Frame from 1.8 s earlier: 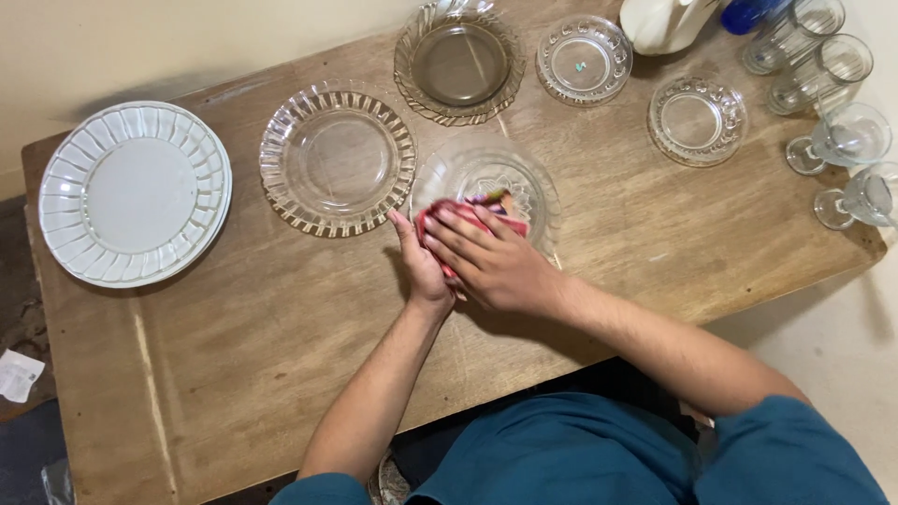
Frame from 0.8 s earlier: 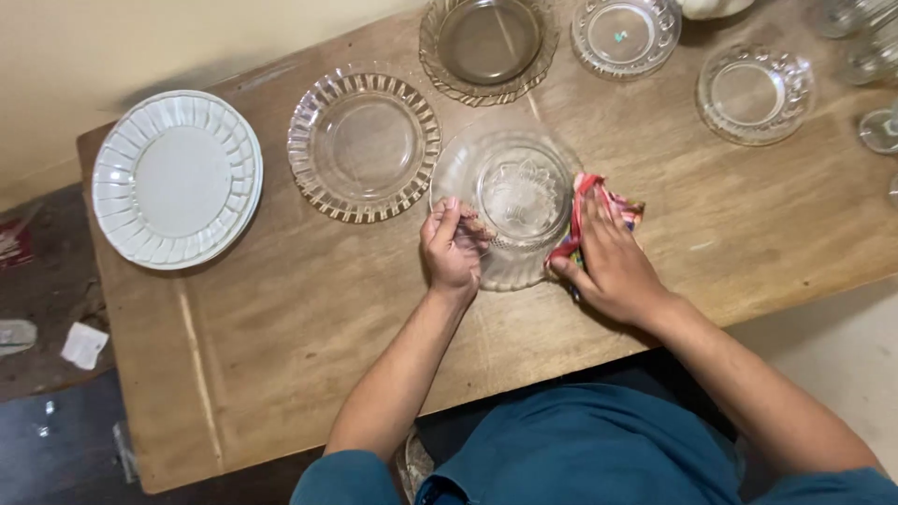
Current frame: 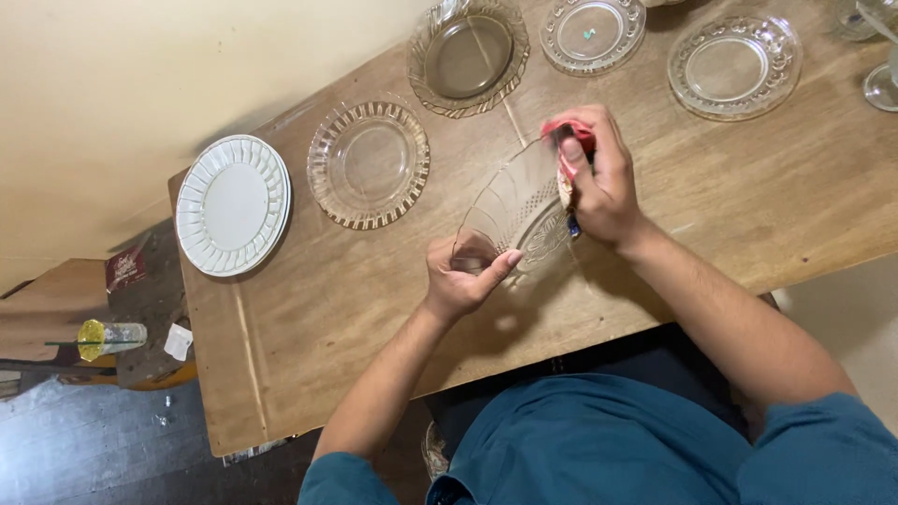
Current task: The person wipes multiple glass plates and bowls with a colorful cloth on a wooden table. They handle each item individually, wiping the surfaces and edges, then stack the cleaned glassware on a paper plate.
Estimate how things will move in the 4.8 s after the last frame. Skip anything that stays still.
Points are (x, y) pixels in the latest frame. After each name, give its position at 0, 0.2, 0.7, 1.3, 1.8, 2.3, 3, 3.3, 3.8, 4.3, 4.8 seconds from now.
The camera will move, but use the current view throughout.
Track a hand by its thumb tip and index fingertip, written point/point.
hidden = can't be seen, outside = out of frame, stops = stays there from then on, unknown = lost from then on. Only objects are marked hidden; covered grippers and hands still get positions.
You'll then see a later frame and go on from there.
clear glass plate with flower pattern: (522, 215) (518, 227) (511, 259) (554, 256) (539, 252) (525, 226) (513, 223) (516, 223) (515, 220) (521, 207) (525, 209)
colorful patterned cloth: (570, 161) (533, 185) (589, 150) (600, 179) (581, 208) (573, 180) (551, 200) (519, 182) (569, 195) (493, 194) (564, 160)
left hand: (517, 256)/(499, 265) (514, 256)/(493, 268) (522, 259)/(509, 274) (528, 302)/(500, 309) (532, 294)/(499, 292) (538, 285)/(500, 272) (539, 287)/(508, 269) (530, 298)/(507, 259) (531, 294)/(492, 265) stops
right hand: (563, 142)/(547, 123) (520, 158)/(531, 164) (488, 202)/(514, 206) (606, 135)/(585, 182) (565, 191)/(548, 175) (590, 197)/(561, 158) (542, 242)/(538, 199) (529, 231)/(500, 194) (565, 240)/(551, 206) (515, 237)/(482, 208) (567, 202)/(539, 166)

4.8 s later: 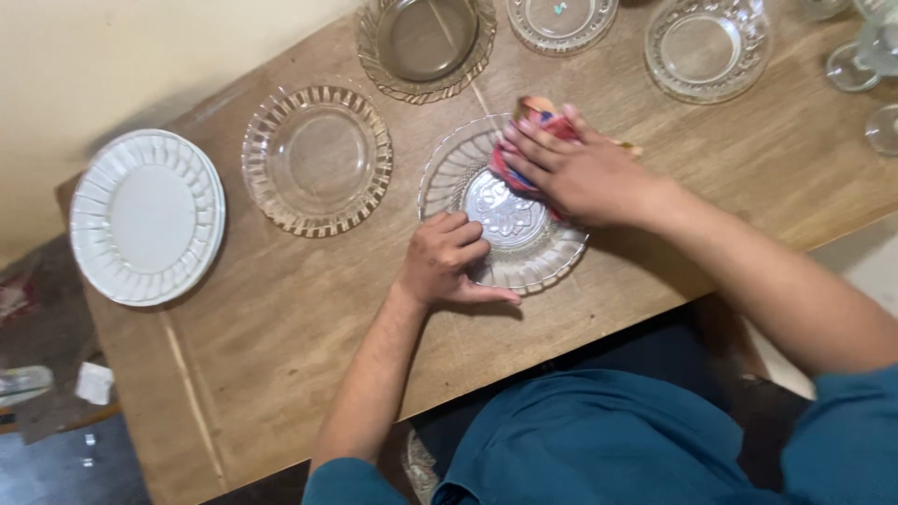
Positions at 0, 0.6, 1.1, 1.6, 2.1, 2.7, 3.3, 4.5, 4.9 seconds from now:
clear glass plate with flower pattern: (505, 205) (501, 212) (494, 216) (531, 208) (535, 200) (528, 204) (505, 210) (388, 326) (368, 328)
colorful patterned cloth: (537, 147) (529, 225) (493, 191) (581, 183) (563, 225) (521, 230) (493, 202) (396, 324) (375, 325)
left hand: (525, 294)/(473, 262) (503, 265)/(473, 262) (493, 256)/(471, 257) (499, 232)/(469, 179) (475, 227)/(465, 176) (465, 230)/(454, 179) (444, 238)/(417, 180) (347, 355)/(327, 333) (340, 349)/(312, 337)
right hand: (542, 192)/(510, 155) (552, 262)/(523, 249) (511, 250)/(479, 221) (564, 226)/(550, 192) (531, 280)/(524, 237) (512, 279)/(494, 242) (495, 254)/(468, 213) (426, 281)/(403, 244) (401, 322)/(371, 273)

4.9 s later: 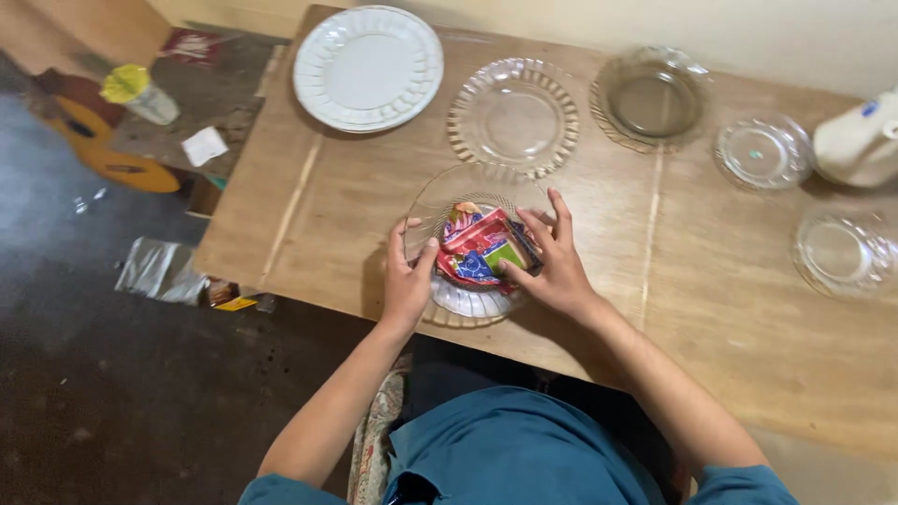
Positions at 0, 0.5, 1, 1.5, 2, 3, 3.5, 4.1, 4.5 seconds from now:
clear glass plate with flower pattern: (477, 245) (390, 28) (384, 91) (417, 121) (419, 132) (445, 25) (459, 87) (439, 123) (409, 78)
colorful patterned cloth: (480, 248) (399, 70) (411, 73) (457, 45) (448, 89) (535, 84) (515, 44) (457, 146) (421, 127)
left hand: (450, 241)/(432, 219) (324, 74)/(271, 27) (370, 145)/(364, 124) (397, 156)/(401, 123) (396, 149)/(407, 117) (392, 50)/(365, 57) (406, 110)/(401, 106) (378, 144)/(384, 144) (353, 97)/(317, 84)
right hand: (498, 263)/(514, 208) (381, 152)/(368, 98) (382, 132)/(399, 69) (475, 75)/(439, 56) (474, 82)/(431, 90) (593, 70)/(555, 7) (529, 50)/outside (432, 180)/(397, 155) (469, 94)/(466, 52)

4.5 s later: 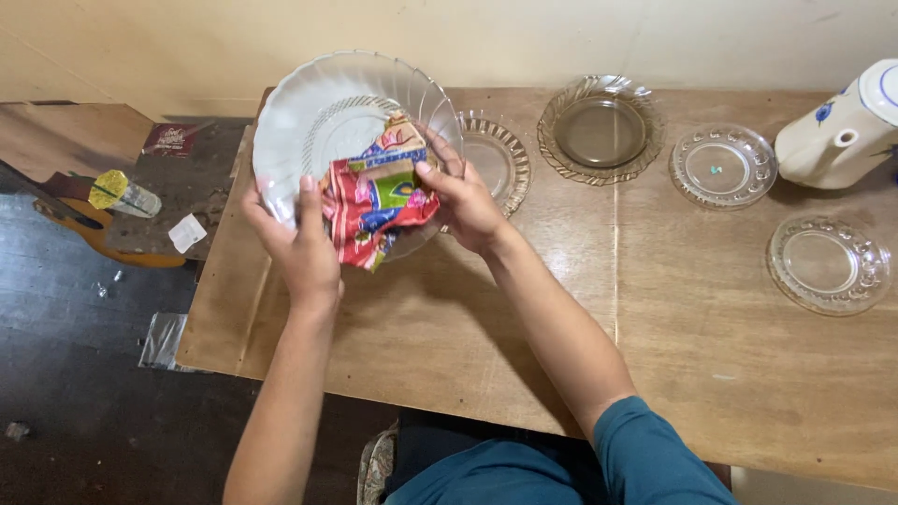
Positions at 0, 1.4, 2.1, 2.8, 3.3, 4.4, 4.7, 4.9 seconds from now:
clear glass plate with flower pattern: (358, 154) (370, 159) (370, 148) (481, 97) (426, 112) (352, 233) (383, 169) (405, 138)
colorful patterned cloth: (376, 196) (374, 100) (429, 151) (460, 209) (491, 199) (377, 140) (292, 139) (315, 166)
left hand: (303, 183)/(273, 174) (398, 147)/(388, 69) (455, 208)/(453, 125) (468, 243)/(476, 196) (496, 219)/(515, 183) (370, 112)/(376, 109) (296, 124)/(296, 130) (308, 143)/(328, 160)
right hand: (416, 160)/(414, 119) (481, 120)/(417, 94) (492, 119)/(430, 140) (587, 85)/(635, 15) (524, 98)/(485, 60) (393, 196)/(372, 166) (438, 146)/(427, 95) (466, 119)/(462, 65)

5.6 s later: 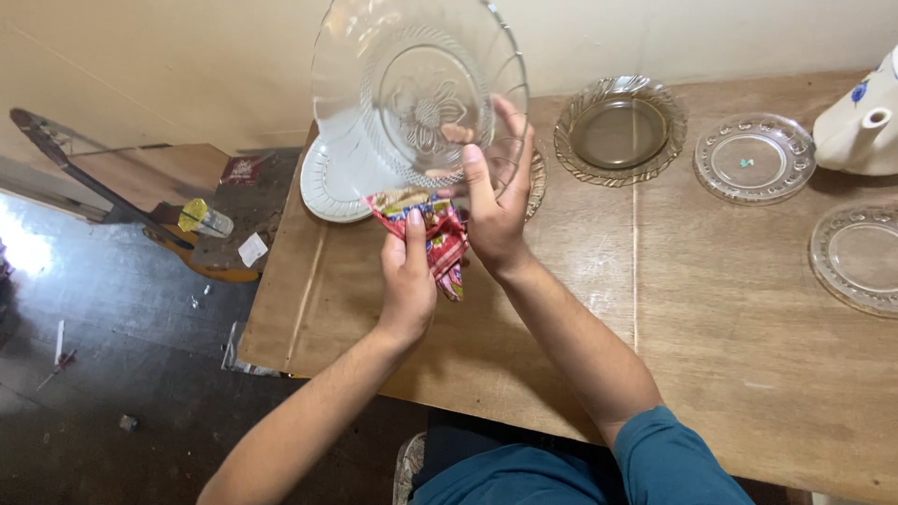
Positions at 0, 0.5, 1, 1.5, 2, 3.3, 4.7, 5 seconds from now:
clear glass plate with flower pattern: (422, 95) (384, 161) (401, 250) (434, 172) (420, 108) (498, 181) (457, 165) (445, 153)
colorful patterned cloth: (428, 236) (306, 178) (420, 197) (382, 219) (411, 217) (447, 267) (424, 251) (411, 241)
left hand: (413, 217)/(439, 219) (289, 160)/(309, 162) (412, 194)/(405, 169) (382, 210)/(388, 201) (406, 200)/(424, 205) (448, 247)/(452, 261) (413, 221)/(432, 233) (402, 206)/(423, 222)
right hand: (469, 151)/(500, 97) (438, 183)/(439, 122) (426, 223)/(405, 219) (482, 162)/(477, 120) (477, 154)/(491, 115) (546, 160)/(534, 112) (512, 155)/(510, 98) (487, 153)/(492, 99)

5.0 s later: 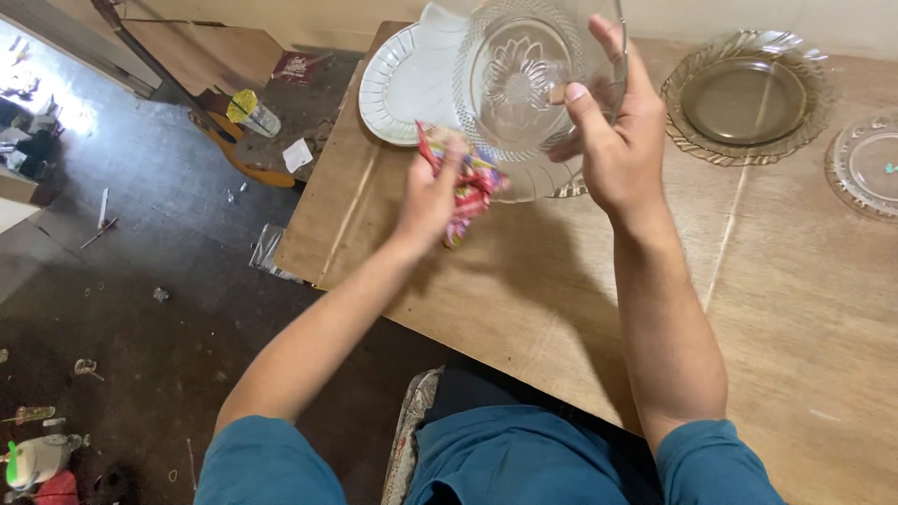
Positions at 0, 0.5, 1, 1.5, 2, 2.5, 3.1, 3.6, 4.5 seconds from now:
clear glass plate with flower pattern: (525, 79) (486, 219) (463, 210) (458, 212) (532, 55) (550, 18) outside (540, 42) (446, 111)
colorful patterned cloth: (463, 178) (498, 159) (437, 228) (429, 266) (496, 174) (552, 202) (411, 231) (415, 227) (424, 227)
left hand: (460, 136)/(478, 159) (502, 137)/(480, 141) (429, 219)/(412, 215) (436, 256)/(422, 241) (507, 179)/(518, 190) (561, 206)/(551, 194) (412, 227)/(405, 237) (414, 218)/(398, 209) (416, 214)/(404, 210)
right hand: (575, 86)/(598, 16) (509, 185)/(511, 190) (476, 192)/(454, 193) (490, 177)/(492, 185) (625, 64)/(627, 64) (644, 62)/(653, 80) (686, 47)/(695, 45) (635, 75)/(634, 86) (496, 92)/(489, 100)

